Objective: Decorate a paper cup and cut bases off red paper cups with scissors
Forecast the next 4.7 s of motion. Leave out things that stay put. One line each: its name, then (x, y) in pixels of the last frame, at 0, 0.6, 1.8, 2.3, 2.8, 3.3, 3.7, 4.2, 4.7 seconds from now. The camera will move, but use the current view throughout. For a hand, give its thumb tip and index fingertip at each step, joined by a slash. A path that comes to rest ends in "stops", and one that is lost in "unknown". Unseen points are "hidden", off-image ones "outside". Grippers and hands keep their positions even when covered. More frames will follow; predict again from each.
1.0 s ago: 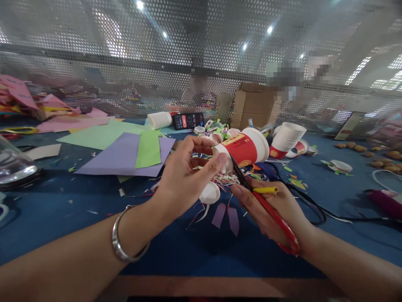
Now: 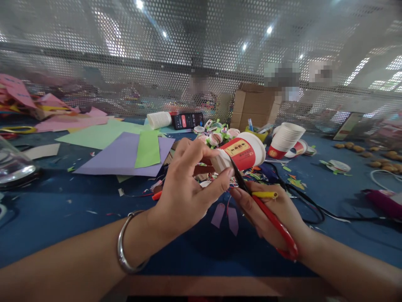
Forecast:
red paper cup: (242, 154) (241, 156) (239, 151) (237, 187) stops
red and yellow scissors: (261, 203) (260, 202) (263, 198) (275, 180) (287, 176) (278, 176) (269, 187) stops
white paper cup base: (220, 164) (221, 165) (224, 165) (223, 159) (227, 160) (225, 161) (230, 170) (231, 175) (229, 175)
left hand: (228, 174)/(220, 163) (227, 178)/(226, 167) (230, 182)/(233, 167) (223, 159)/(219, 146) (218, 151)/(225, 145) (215, 151)/(228, 151) (220, 155)/(236, 156) (224, 161)/(241, 164) (221, 159)/(243, 174)
right hand: (226, 195)/(246, 211) (225, 194)/(243, 212) (229, 188)/(247, 212) (239, 172)/(257, 188) (247, 180)/(254, 178) (244, 191)/(253, 174) (233, 197)/(250, 181) (251, 181)/(252, 182) (255, 182)/(251, 181)

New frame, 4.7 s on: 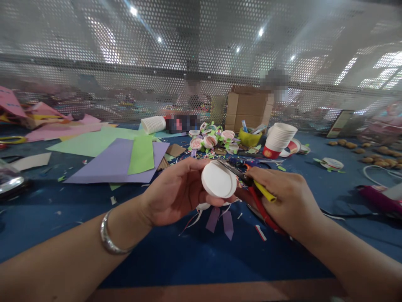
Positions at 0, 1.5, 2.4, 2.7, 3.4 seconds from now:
red paper cup: (228, 191) (228, 191) (228, 191) (228, 191) (254, 126)
red and yellow scissors: (255, 190) (277, 168) (284, 205) (281, 213) (276, 209)
white paper cup base: (219, 180) (218, 178) (229, 230) (231, 232) (234, 224)
left hand: (211, 164)/(233, 178) (224, 173)/(218, 170) (245, 260)/(247, 216) (238, 255)/(246, 221) (234, 243)/(249, 215)
right hand: (247, 185)/(243, 184) (250, 160)/(269, 171) (260, 195)/(275, 199) (269, 201)/(273, 201) (271, 129)/(275, 133)

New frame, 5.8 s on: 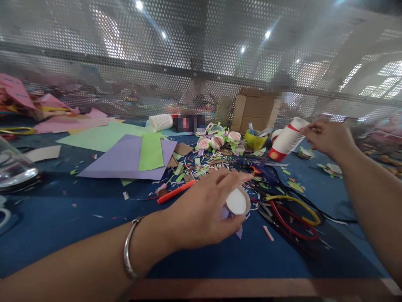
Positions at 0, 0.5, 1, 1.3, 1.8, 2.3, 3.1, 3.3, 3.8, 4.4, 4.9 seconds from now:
red paper cup: (297, 128) (294, 137) stops
white paper cup base: (237, 201) (218, 165) (212, 166) (211, 166) (219, 181) (212, 194) (220, 172) (225, 174) (217, 163) (232, 169) (220, 159)
white paper cup base: (212, 199) (212, 199) (212, 199) (212, 199) (212, 199) (213, 198) (221, 174) (225, 177) (217, 165) hidden hidden
small dark thread snips: (292, 237) (292, 237) (292, 237) (292, 237) (294, 229) (295, 222) (261, 189) (251, 180) (224, 213) stops
left hand: (243, 216)/(252, 177) (226, 174)/(220, 145) (220, 176)/(217, 150) (219, 175)/(216, 152) (227, 191)/(225, 163) (217, 205)/(225, 192) (227, 186)/(225, 150) (232, 190)/(231, 151) (226, 175)/(216, 142) (231, 173)/(225, 153) (218, 166)/(212, 144)
right hand: (301, 131)/(303, 134) (293, 131)/(297, 134) (250, 217)/(255, 220) (259, 215)/(267, 221) (281, 225)/(291, 233) (287, 205)/(303, 216) unknown

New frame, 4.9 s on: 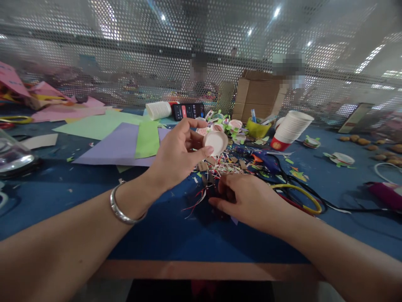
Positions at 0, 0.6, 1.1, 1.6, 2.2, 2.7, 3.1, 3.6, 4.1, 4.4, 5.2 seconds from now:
white paper cup base: (215, 143) (218, 146) (209, 130) (211, 145) (222, 160) (221, 161) (228, 161) (215, 147) (212, 144) (212, 145) (216, 152)
small dark thread snips: (217, 201) (217, 195) (220, 166) (255, 143) (244, 145) (244, 145) (252, 141) (259, 143) (242, 156) (239, 155) (238, 161)
left hand: (213, 151)/(207, 127) (216, 154)/(213, 132) (209, 138)/(197, 117) (213, 145)/(210, 139) (231, 158)/(223, 151) (230, 158)/(228, 154) (231, 163)/(238, 148) (223, 165)/(221, 135) (220, 164)/(219, 133) (218, 163)/(220, 132) (217, 167)/(228, 143)
right hand: (213, 200)/(225, 199) (214, 200)/(218, 194) (231, 174)/(232, 178) (254, 155)/(257, 147) (232, 155)/(236, 159) (231, 158)/(235, 159) (240, 151)/(242, 158) (262, 136)/(244, 156) (243, 151)/(238, 168) (233, 160)/(234, 173) (231, 168)/(241, 184)

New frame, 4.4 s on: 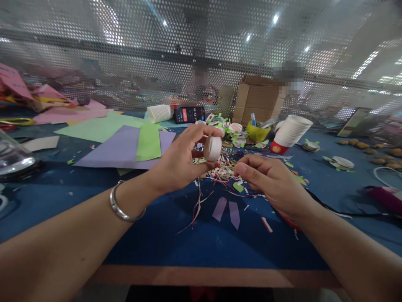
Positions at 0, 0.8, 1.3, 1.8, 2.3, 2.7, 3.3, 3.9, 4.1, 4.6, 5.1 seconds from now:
white paper cup base: (213, 149) (217, 156) (215, 153) (214, 156) (216, 156) (218, 158) (218, 161) (218, 153) (213, 161) (225, 171) (222, 186)
small dark thread snips: (241, 159) (240, 166) (241, 167) (239, 165) (242, 162) (242, 161) (241, 164) (242, 165) (240, 163) (251, 167) (246, 171)
left hand: (219, 167)/(221, 137) (218, 170)/(229, 147) (206, 160)/(228, 145) (214, 170)/(224, 148) (218, 170)/(228, 148) (214, 172)/(229, 151) (210, 166)/(233, 155) (212, 160)/(228, 158) (212, 167)/(224, 154) (237, 181)/(234, 181) (233, 189)/(225, 195)
right hand: (234, 164)/(235, 177) (233, 172)/(242, 188) (231, 170)/(245, 185) (233, 169)/(249, 187) (239, 165)/(254, 183) (239, 164)/(255, 183) (237, 169)/(250, 185) (233, 173)/(247, 186) (234, 169)/(253, 185) (233, 173)/(237, 170) (229, 182)/(234, 187)

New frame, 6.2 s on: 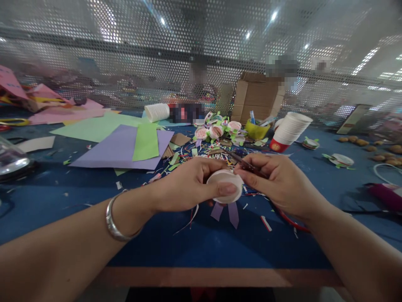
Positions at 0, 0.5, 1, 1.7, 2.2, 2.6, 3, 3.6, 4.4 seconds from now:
white paper cup base: (225, 186) (221, 166) (213, 157) (216, 158) (217, 159) (218, 159) (212, 152) (217, 171) (221, 171)
small dark thread snips: (244, 163) (248, 147) (239, 159) (237, 161) (236, 161) (239, 162) (244, 162) (250, 165) (245, 162)
left hand: (245, 192)/(235, 192) (227, 173)/(231, 167) (213, 164)/(206, 159) (216, 162)/(206, 163) (211, 157)/(208, 164) (207, 156)/(209, 166) (210, 156)/(224, 156) (229, 174)/(224, 172) (232, 169)/(229, 171)
right hand: (229, 180)/(235, 182) (250, 152)/(238, 165) (243, 159)/(240, 180) (242, 157)/(247, 186) (240, 158)/(251, 187) (242, 161)/(255, 188) (245, 163)/(257, 187) (232, 172)/(243, 174) (245, 156)/(244, 176)

